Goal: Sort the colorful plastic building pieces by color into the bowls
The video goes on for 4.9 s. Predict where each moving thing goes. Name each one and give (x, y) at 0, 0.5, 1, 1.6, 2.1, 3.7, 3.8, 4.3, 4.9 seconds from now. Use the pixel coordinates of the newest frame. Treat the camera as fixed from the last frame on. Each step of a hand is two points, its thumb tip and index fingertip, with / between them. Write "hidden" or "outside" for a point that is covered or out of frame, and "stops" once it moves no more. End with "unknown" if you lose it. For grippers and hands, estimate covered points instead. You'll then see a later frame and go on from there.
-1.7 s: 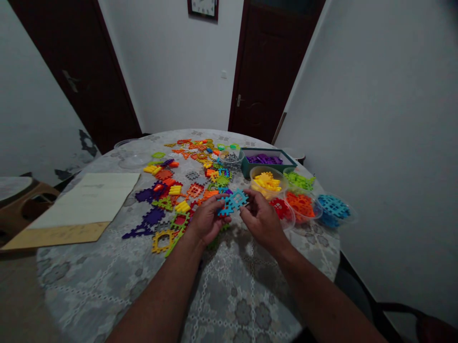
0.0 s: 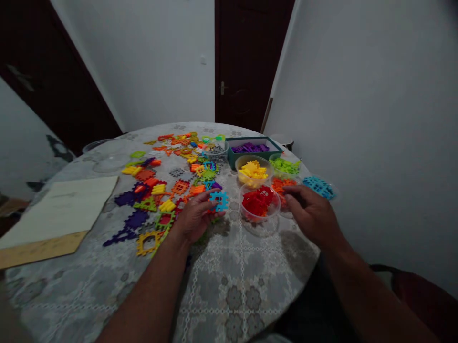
blue square window piece: (218, 201) (240, 200) (342, 173) (313, 186) hidden hidden hidden hidden hidden
small orange ridged block: hidden (220, 204) (221, 202) (225, 202) (236, 212) hidden hidden hidden hidden
small blue toothed piece: hidden hidden hidden hidden hidden (173, 262) (173, 262) (192, 220) (189, 209)
left hand: (220, 202)/(220, 190) (225, 207)/(226, 195) (226, 204)/(223, 192) (230, 207)/(231, 204) (237, 217)/(233, 225) unknown
right hand: (289, 197)/(283, 190) (250, 200)/(245, 191) (345, 175)/(347, 168) (310, 185)/(305, 180) (237, 217)/(232, 213) (173, 304)/(167, 256) (167, 280)/(166, 244) (195, 222)/(205, 199) (198, 204)/(208, 190)

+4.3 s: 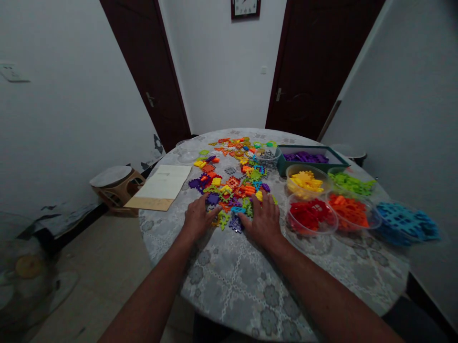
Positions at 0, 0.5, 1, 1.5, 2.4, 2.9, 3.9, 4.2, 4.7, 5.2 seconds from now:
orange toothed plate: hidden hidden hidden hidden hidden hidden (244, 195) (251, 188) (293, 176) (360, 195)
small blue toothed piece: (239, 211) (237, 201) (237, 190) hidden hidden hidden hidden hidden (238, 202) (241, 204)
yellow ridged block: (259, 195) (254, 192) (250, 189) (250, 196) (251, 209) (251, 206) (231, 202) (233, 201) (235, 202) (237, 204)
left hand: (218, 208)/(209, 195) (230, 194)/(222, 193) (239, 189)/(231, 189) unknown
right hand: (241, 214)/(253, 196) (246, 199)/(256, 189) (246, 194)/(252, 189) (253, 194)/(250, 188) (255, 191)/(249, 190) (264, 188)/(253, 184) (244, 202)/(242, 184) (250, 194)/(249, 180) (305, 173)/(290, 175) (352, 195)/(355, 188)

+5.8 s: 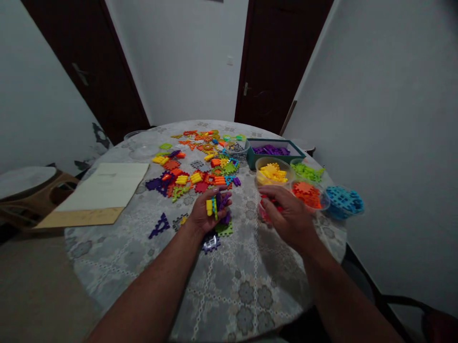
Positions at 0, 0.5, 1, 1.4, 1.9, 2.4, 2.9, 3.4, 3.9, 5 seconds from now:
small purple piece: (225, 200) (234, 199) (245, 198) hidden hidden hidden hidden hidden hidden hidden
dark purple toothed plate: (219, 202) (219, 204) (223, 207) (220, 203) (223, 202) (252, 186) hidden hidden hidden hidden
lime green toothed piece: (215, 208) (215, 212) (216, 218) (214, 218) (215, 216) (222, 213) (223, 209) (226, 202) (265, 182) hidden
small blue toothed piece: (213, 206) (213, 208) (214, 214) (213, 211) (213, 212) (220, 206) (220, 197) (221, 194) (227, 197) (238, 199)
yellow ridged block: (209, 207) (208, 209) (210, 213) (209, 212) (209, 212) (216, 210) (217, 205) (216, 204) (223, 206) (233, 210)
left hand: (219, 191)/(225, 188) (220, 193)/(230, 189) (224, 196)/(233, 194) (223, 193)/(231, 191) (222, 193)/(226, 197) (221, 185)/(229, 192) (216, 182)/(223, 190) (221, 188)/(222, 190) (223, 205)/(225, 185) (238, 208)/(237, 184)
right hand: (266, 200)/(259, 192) (229, 210)/(221, 205) (252, 192)/(245, 189) (276, 140)/(273, 135) (230, 200)/(220, 196) (255, 179)/(249, 175) (247, 185)/(241, 179) (228, 205)/(225, 203) (271, 183)/(268, 178) (244, 200)/(240, 196)

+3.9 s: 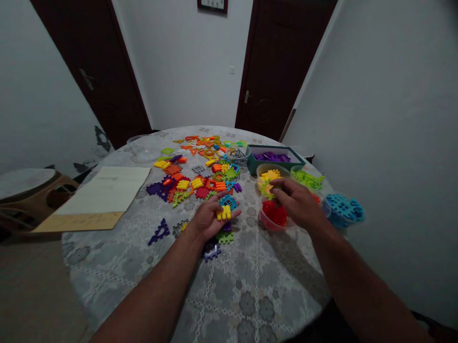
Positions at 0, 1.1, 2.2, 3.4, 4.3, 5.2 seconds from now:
small blue toothed piece: (228, 203) (239, 206) (346, 202) hidden hidden hidden
yellow ridged block: (224, 212) (235, 217) (236, 216) (268, 175) hidden hidden
yellow square frame piece: (184, 228) (184, 228) (184, 228) (184, 228) (184, 228) (202, 206)
bunch of green, orange and purple pieces: hidden hidden hidden hidden (218, 228) (207, 201)
left hand: (224, 211)/(226, 191) (240, 214)/(238, 190) (241, 213)/(239, 194) (227, 197)/(230, 193) (168, 198)/(167, 193) (199, 213)/(198, 197)
right hand: (273, 190)/(270, 185) (245, 207)/(242, 203) (357, 203)/(356, 202) (271, 177)/(269, 175) (213, 265)/(224, 223) (208, 218)/(213, 202)

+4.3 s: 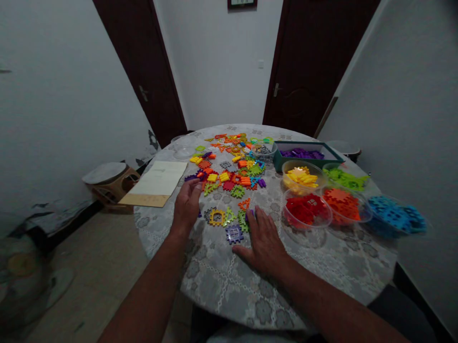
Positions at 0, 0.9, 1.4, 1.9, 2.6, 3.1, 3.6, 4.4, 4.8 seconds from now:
yellow square frame piece: (217, 217) (228, 196) (240, 196) hidden hidden (240, 181) (237, 179) (281, 169) (296, 172)
gray lattice piece: (210, 215) hidden hidden hidden hidden (232, 184) (226, 184) (238, 186) (239, 186)
bunch of green, orange and purple pieces: (242, 216) (232, 192) (239, 189) (246, 193) (245, 202) (234, 198) (234, 196) (237, 198) (238, 200)
left hand: (202, 186)/(200, 182) (225, 202)/(225, 188) (241, 191)/(235, 185) (246, 190)/(246, 193) (240, 188)/(239, 189) (226, 181)/(226, 181) (223, 177)/(230, 175) (235, 185)/(240, 182) (237, 187)/(242, 180)
right hand: (236, 247)/(247, 212) (234, 207)/(238, 193) (242, 203)/(239, 194) (247, 199)/(243, 191) (250, 191)/(248, 189) (244, 176)/(245, 180) (243, 172)/(241, 175) (286, 177)/(280, 168) (301, 170)/(295, 163)

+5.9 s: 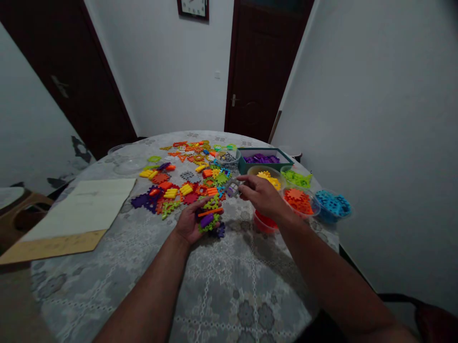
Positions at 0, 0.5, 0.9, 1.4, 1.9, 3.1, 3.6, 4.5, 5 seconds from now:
gray lattice piece: (232, 188) (294, 177) (304, 185) (263, 182) (235, 154) hidden hidden hidden hidden
red square frame piece: hidden hidden hidden hidden hidden hidden hidden (261, 283) (278, 293)
left hand: (206, 202)/(213, 196) (207, 204)/(212, 195) (208, 205)/(212, 196) (210, 209)/(212, 196) (210, 210)/(214, 198) (212, 210)/(215, 201) stops
right hand: (239, 186)/(234, 180) (299, 175)/(299, 172) (309, 183)/(307, 181) (271, 182)/(266, 176) (239, 156)/(235, 153) (232, 169)/(229, 168) (219, 190)/(214, 185) (227, 182)/(223, 182) (279, 305)/(278, 290)

